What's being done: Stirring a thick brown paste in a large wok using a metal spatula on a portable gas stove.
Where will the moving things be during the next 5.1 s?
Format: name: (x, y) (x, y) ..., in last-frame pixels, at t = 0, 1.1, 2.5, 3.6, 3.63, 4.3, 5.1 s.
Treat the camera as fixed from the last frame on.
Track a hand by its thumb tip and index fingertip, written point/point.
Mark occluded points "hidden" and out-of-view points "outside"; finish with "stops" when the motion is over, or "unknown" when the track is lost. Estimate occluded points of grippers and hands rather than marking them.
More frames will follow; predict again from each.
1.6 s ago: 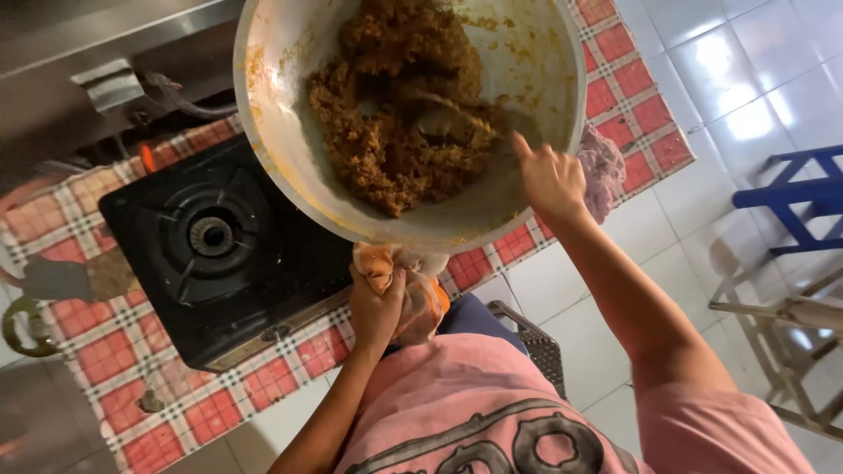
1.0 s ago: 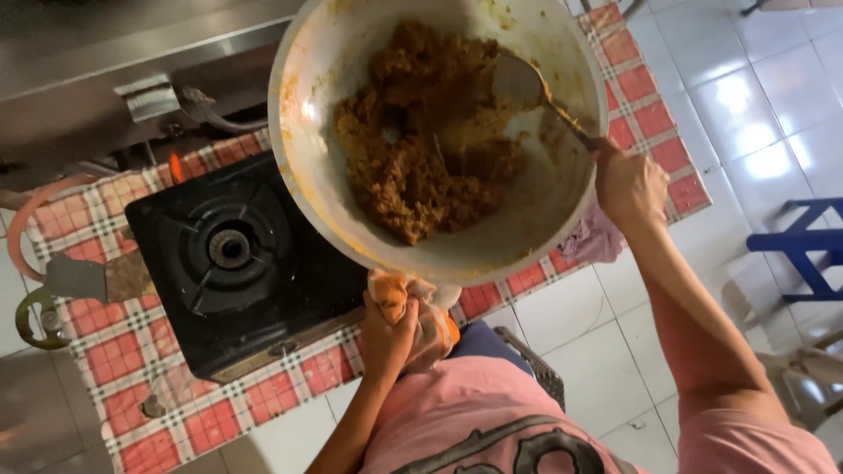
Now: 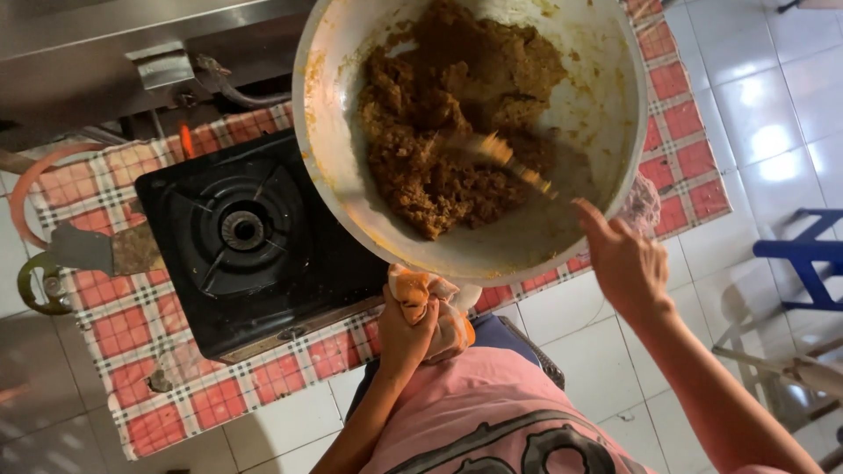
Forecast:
long-handled metal spatula: (514, 165) (466, 159) (575, 115) (554, 122) (559, 114) (534, 11) (538, 137)
left hand: (439, 298)/(411, 288) (435, 296)/(406, 285) (431, 301)/(394, 274) (431, 304)/(392, 277) (431, 304)/(393, 277) (431, 300)/(409, 291) (438, 293)/(406, 273)
right hand: (588, 227)/(580, 206) (540, 227)/(524, 194) (663, 149)/(672, 154) (630, 162)/(636, 158) (641, 153)/(647, 156) outside (630, 202)/(624, 179)

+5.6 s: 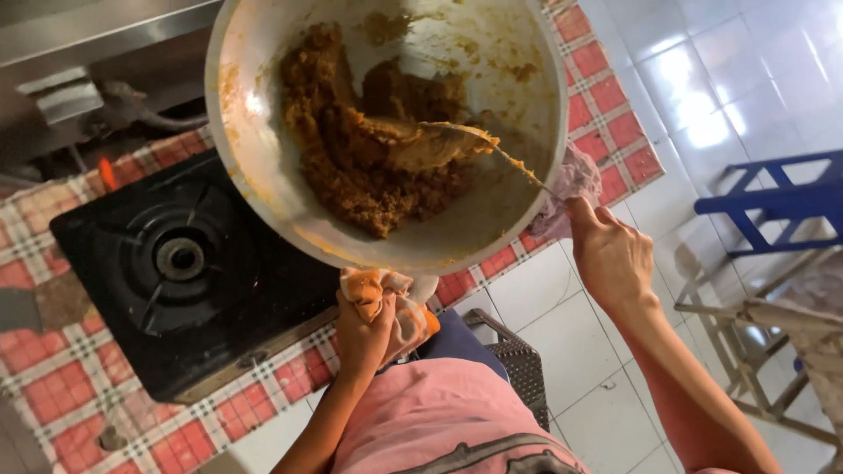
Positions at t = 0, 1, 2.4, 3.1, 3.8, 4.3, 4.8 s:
long-handled metal spatula: (497, 149) (429, 149) (432, 63) (477, 100) (526, 94) (466, 171) (459, 101)
right hand: (576, 217)/(573, 213) (494, 198)/(477, 172) (527, 77)/(523, 84) (555, 140)/(565, 141) (589, 131)/(602, 113) (494, 174)/(510, 150) (522, 105)/(524, 70)

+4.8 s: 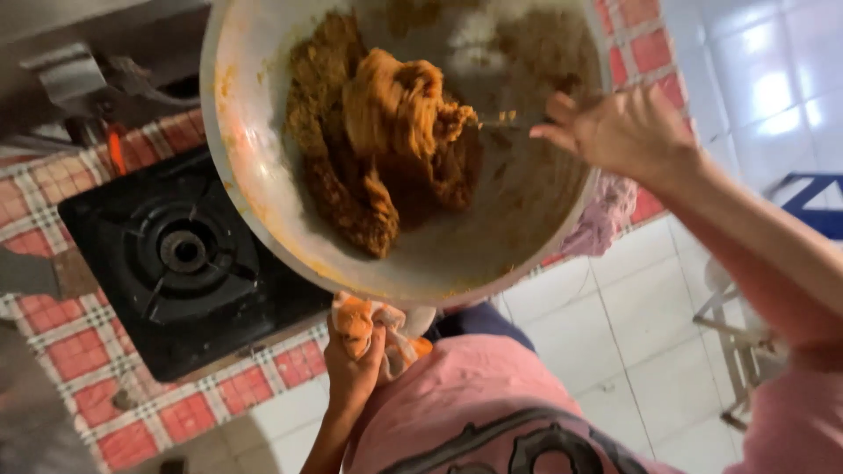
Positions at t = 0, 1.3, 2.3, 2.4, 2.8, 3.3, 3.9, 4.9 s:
long-handled metal spatula: (481, 124) (482, 254) (463, 186) (461, 209) (452, 233) (387, 157) (469, 165) (324, 121)
left hand: (378, 327)/(341, 298) (384, 318)/(355, 308) (384, 315)/(355, 308) (381, 319)/(352, 297) (383, 316)/(352, 306) stops
right hand: (552, 138)/(561, 96) (558, 253)/(562, 233) (515, 227)/(527, 255) (533, 246)/(545, 250) (514, 244)/(530, 243) (410, 179)/(438, 179) (512, 219)/(498, 254) (321, 161)/(344, 177)

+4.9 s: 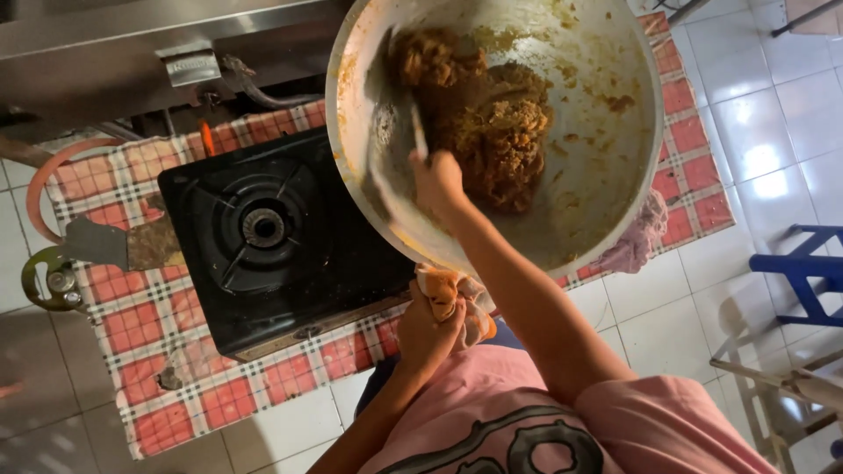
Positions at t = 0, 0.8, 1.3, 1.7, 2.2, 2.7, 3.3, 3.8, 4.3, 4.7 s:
long-handled metal spatula: (416, 121) (575, 162) (534, 171) (554, 192) (634, 126) (562, 93) (534, 159) (569, 175) (515, 90) (618, 75)
left hand: (462, 300)/(430, 293) (459, 297)/(426, 289) (461, 298)/(430, 288) (456, 299)/(426, 288) (458, 301)/(418, 274) (454, 303)/(441, 301) (457, 301)/(440, 304) (454, 301)/(437, 299) (451, 299)/(441, 304) (453, 301)/(440, 311)
right hand: (409, 155)/(423, 173) (595, 237)/(577, 251) (535, 203)/(524, 210) (595, 253)/(583, 279) (708, 159)/(732, 167) (590, 104)/(598, 124) (618, 223)/(602, 211) (628, 254)/(618, 237) (572, 152)/(560, 123) (692, 117)/(689, 122)

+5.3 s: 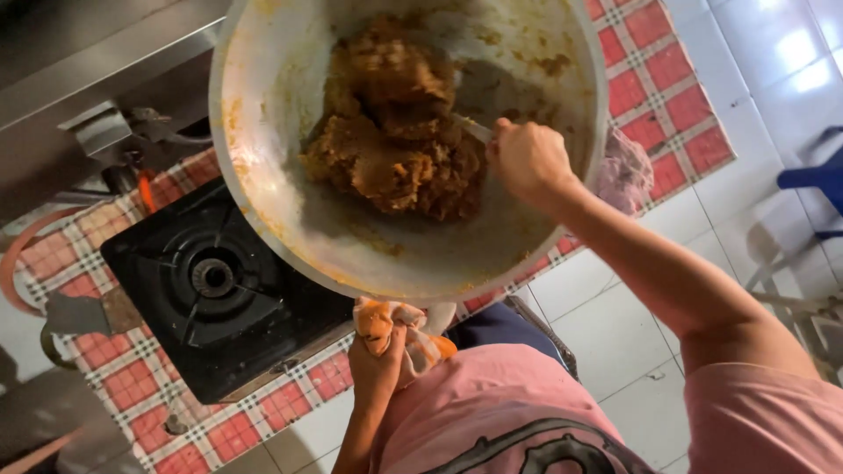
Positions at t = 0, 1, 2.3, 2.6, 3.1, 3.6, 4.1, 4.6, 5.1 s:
long-handled metal spatula: (461, 122) (577, 34) (548, 118) (549, 150) (473, 158) (481, 212) (520, 110) (514, 130) (480, 162)
left hand: (398, 328)/(393, 336) (396, 326)/(386, 332) (405, 324)/(400, 335) (400, 329)/(387, 327) (403, 327)/(397, 332) (408, 328)/(393, 319) stops
right hand: (499, 140)/(506, 148) (671, 84)/(685, 73) (653, 156)/(634, 152) (601, 157)/(607, 167) (511, 162)/(518, 173) (533, 239)/(528, 245) (571, 189)/(566, 195) (592, 203)/(579, 188) (557, 199)/(547, 197)

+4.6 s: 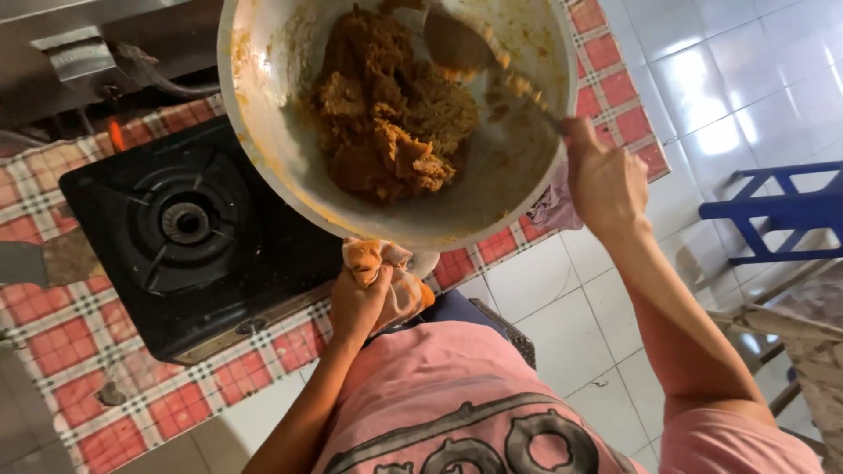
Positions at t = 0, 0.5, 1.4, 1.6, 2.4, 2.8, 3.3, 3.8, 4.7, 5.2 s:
long-handled metal spatula: (511, 79) (472, 123) (550, 140) (510, 152) (456, 153) (507, 77) (482, 98) (495, 150) (464, 99) (507, 83)
right hand: (573, 146)/(562, 136) (537, 161)/(529, 158) (577, 137)/(636, 148) (551, 145)/(565, 165) (500, 189)/(507, 199) (564, 149)/(561, 128) (545, 155)/(549, 152) (573, 214)/(573, 217) (512, 127)/(511, 120) (562, 145)/(567, 148)

